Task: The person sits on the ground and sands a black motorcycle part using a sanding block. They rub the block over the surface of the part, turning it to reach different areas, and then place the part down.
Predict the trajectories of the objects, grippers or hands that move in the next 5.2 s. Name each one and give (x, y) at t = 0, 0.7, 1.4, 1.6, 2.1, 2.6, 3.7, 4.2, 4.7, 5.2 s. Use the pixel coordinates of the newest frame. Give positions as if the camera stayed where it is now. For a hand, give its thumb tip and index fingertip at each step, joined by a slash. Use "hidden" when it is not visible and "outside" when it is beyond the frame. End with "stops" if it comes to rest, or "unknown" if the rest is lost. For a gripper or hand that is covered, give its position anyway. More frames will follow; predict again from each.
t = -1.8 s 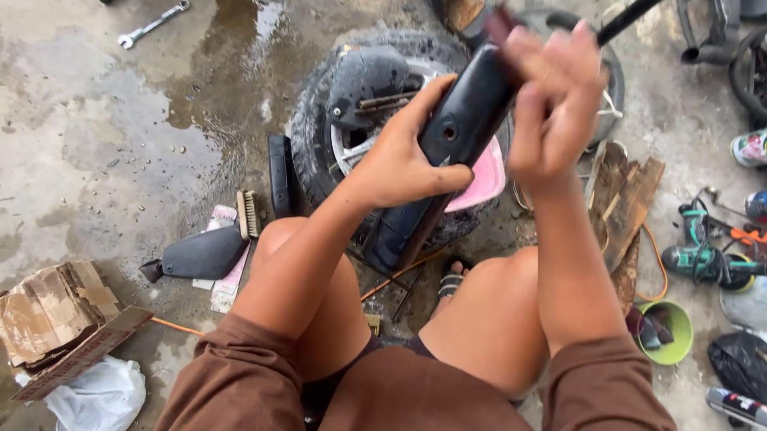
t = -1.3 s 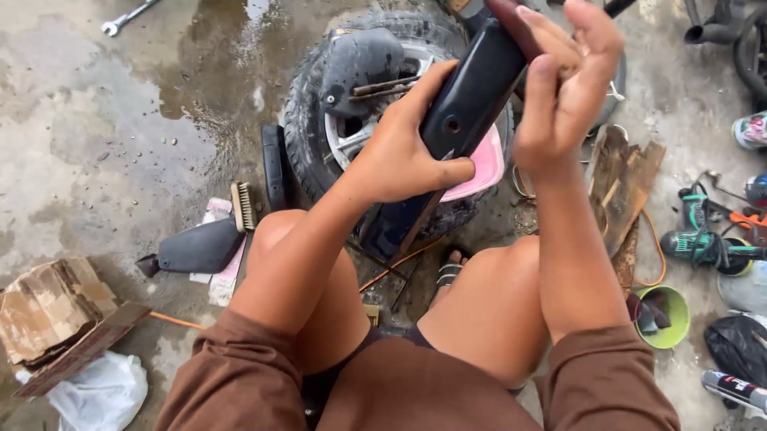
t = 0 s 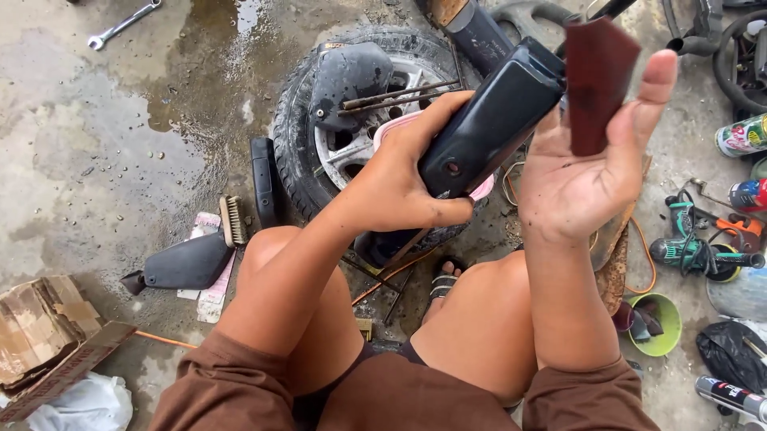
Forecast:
long black motorcycle cover: (465, 150) (456, 148) (438, 152) (436, 149) (453, 146) (444, 156) (423, 188) (410, 173) (394, 172) (386, 193)
dark red folded sandpaper: (596, 81) (505, 78) (510, 45) (499, 45) (583, 72) (558, 89) (532, 66) (471, 74) (432, 58) (377, 157)
left hand: (464, 203)/(486, 101) (459, 195)/(476, 99) (446, 191)/(451, 94) (444, 189)/(450, 91) (450, 196)/(472, 95) (445, 186)/(452, 84) (432, 166)/(461, 113) (424, 93)/(444, 146) (401, 69)/(425, 108) (419, 94)/(433, 124)
right hand: (625, 114)/(668, 64) (535, 131)/(544, 111) (533, 102)/(525, 83) (527, 107)/(508, 79) (585, 117)/(603, 83) (557, 138)/(573, 106) (544, 107)/(549, 65) (489, 134)/(488, 60) (453, 122)/(444, 79) (389, 243)/(371, 184)

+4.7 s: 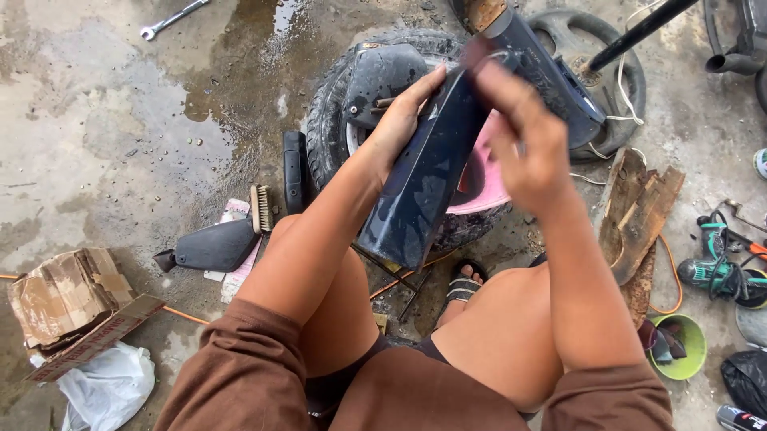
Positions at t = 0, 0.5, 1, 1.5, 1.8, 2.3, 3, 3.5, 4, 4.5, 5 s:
long black motorcycle cover: (429, 165) (419, 185) (391, 201) (379, 127) (444, 91) (502, 117) (511, 111) (511, 126) (485, 120) (491, 164) (489, 172)
dark red folded sandpaper: (478, 55) (419, 147) (416, 110) (419, 125) (518, 93) (575, 80) (590, 75) (587, 80) (540, 72) (591, 25) (587, 30)
left hand: (445, 65)/(464, 105) (462, 90)/(469, 122) (413, 114)/(422, 135) (349, 53)/(357, 39) (446, 68)/(445, 31) (512, 78)/(532, 50) (513, 81)/(538, 64) (513, 102)/(536, 82) (522, 87)/(514, 54) (538, 128)/(526, 133) (530, 102)/(506, 139)
right hand: (493, 119)/(489, 76) (424, 232)/(411, 173) (427, 203)/(415, 135) (424, 159)/(409, 140) (512, 128)/(515, 98) (552, 113)/(578, 92) (584, 115)/(602, 108) (579, 122)/(590, 121) (523, 141)/(536, 80) (600, 89)/(582, 43) (618, 104)/(574, 51)

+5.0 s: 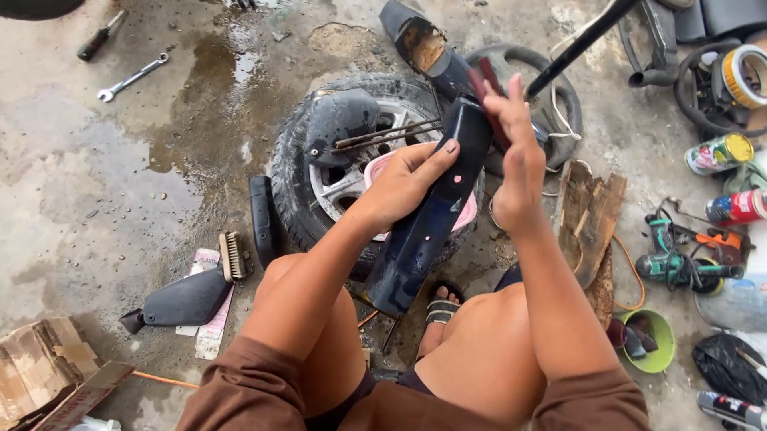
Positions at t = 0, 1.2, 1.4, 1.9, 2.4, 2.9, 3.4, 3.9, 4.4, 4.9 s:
long black motorcycle cover: (431, 210) (428, 206) (433, 212) (425, 216) (420, 205) (432, 204) (425, 196) (435, 203) (434, 211) (375, 190)
dark red folded sandpaper: (487, 90) (486, 100) (481, 92) (468, 105) (480, 120) (499, 98) (520, 126) (533, 122) (487, 120) (433, 139)
left hand: (456, 147)/(442, 180) (441, 134)/(444, 171) (445, 142)/(453, 172) (444, 137)/(449, 164) (432, 134)/(443, 160) (447, 143)/(445, 179) (424, 145)/(429, 172) (424, 156)/(432, 159) (450, 146)/(453, 163) (381, 227)/(361, 161)
right hand: (518, 150)/(484, 104) (493, 169)/(466, 129) (495, 158)/(476, 112) (481, 187)/(462, 132) (486, 188)/(471, 129) (503, 154)/(494, 104) (561, 165)/(529, 119) (534, 165)/(544, 128) (507, 119)/(497, 121) (431, 120)/(432, 129)

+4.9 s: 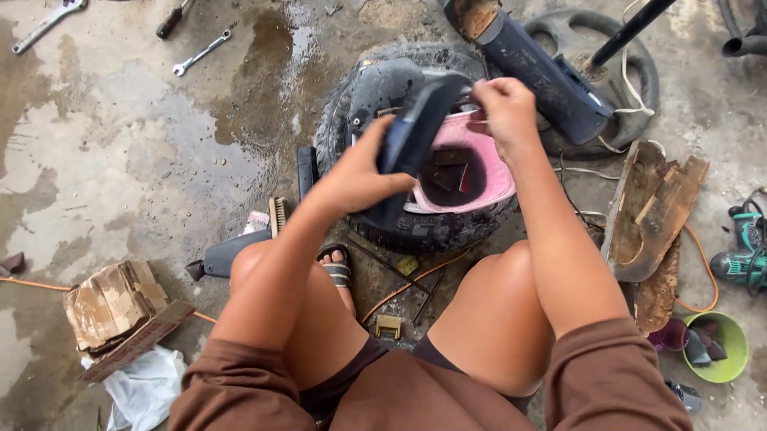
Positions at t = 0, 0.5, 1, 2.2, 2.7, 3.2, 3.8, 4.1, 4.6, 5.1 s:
long black motorcycle cover: (410, 146) (359, 208) (319, 138) (420, 108) (414, 133) (409, 134) (429, 136) (444, 116) (434, 133) (413, 146)
dark red folded sandpaper: (477, 102) (437, 186) (441, 165) (427, 74) (419, 84) (417, 97) (437, 112) (436, 116) (435, 123) (442, 90)
left hand: (413, 182)/(398, 118) (359, 221)/(360, 184) (312, 150)/(317, 129) (410, 67)/(422, 79) (427, 89)/(428, 88) (409, 75)/(425, 75) (426, 98)/(437, 76) (450, 133)/(456, 103) (439, 92)/(447, 72) (398, 78)/(421, 83)
right hand: (476, 81)/(476, 91) (452, 190)/(442, 187) (441, 169)/(442, 170) (438, 111)/(431, 96) (435, 134)/(420, 93) (430, 123)/(424, 122) (414, 107)/(430, 102) (472, 56)/(461, 123) (451, 99)/(440, 94) (390, 189)/(389, 85)

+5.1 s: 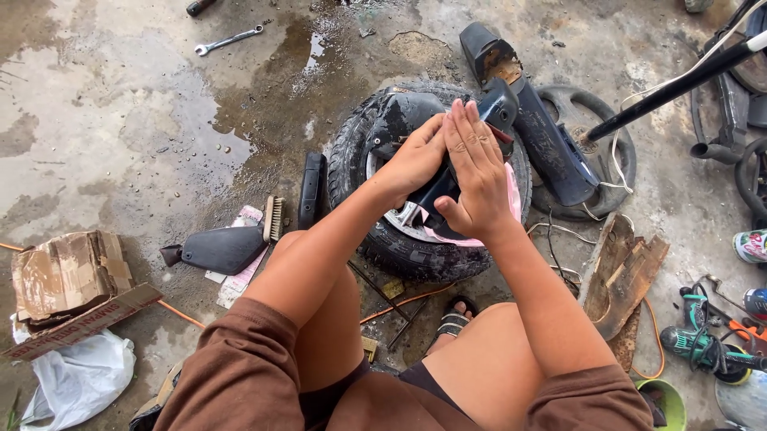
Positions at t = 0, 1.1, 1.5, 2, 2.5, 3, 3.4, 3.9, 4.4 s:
long black motorcycle cover: (449, 177) (461, 159) (450, 170) (402, 174) (353, 193) (366, 226) hidden hidden hidden
dark red folded sandpaper: (500, 134) (501, 148) (513, 135) hidden hidden hidden hidden (401, 247) (395, 222)
left hand: (452, 114)/(469, 122) (448, 123)/(467, 143) (458, 118)/(473, 149) (396, 172)/(409, 151) (339, 194)/(348, 180) (369, 229)/(372, 210) (379, 186)/(377, 187) (404, 206)/(409, 187) (395, 198)/(398, 183)
right hand: (434, 212)/(446, 118) (399, 269)/(431, 150) (441, 167)/(449, 134) (428, 169)/(411, 137) (367, 197)/(346, 163) (352, 241)/(369, 207) (396, 219)/(379, 202) (407, 257)/(397, 222) (405, 251)/(392, 210)

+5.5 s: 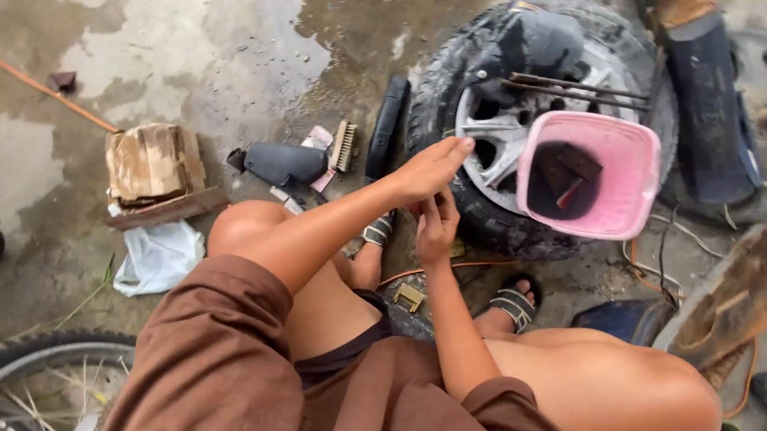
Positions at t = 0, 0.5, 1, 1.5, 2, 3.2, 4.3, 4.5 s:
long black motorcycle cover: (306, 196) (306, 196) (386, 171) (437, 172) (443, 179) (457, 185) (452, 180) (462, 172)
dark red folded sandpaper: hidden (397, 187) (462, 178) (463, 180) (460, 181) (472, 185) (457, 177) (454, 175)
left hand: (475, 140)/(469, 139) (354, 204)/(353, 203) (377, 161)/(390, 139) (424, 158)/(430, 142) (430, 158)/(431, 159) (437, 148)/(447, 123) (426, 135)/(453, 139) (432, 129)/(457, 149)
right hand: (436, 193)/(424, 171) (402, 180)/(408, 160) (472, 175)/(484, 152) (457, 185)/(468, 158) (457, 184)/(463, 160) (466, 207)/(481, 166) (446, 212)/(472, 168) (414, 250)/(451, 179)

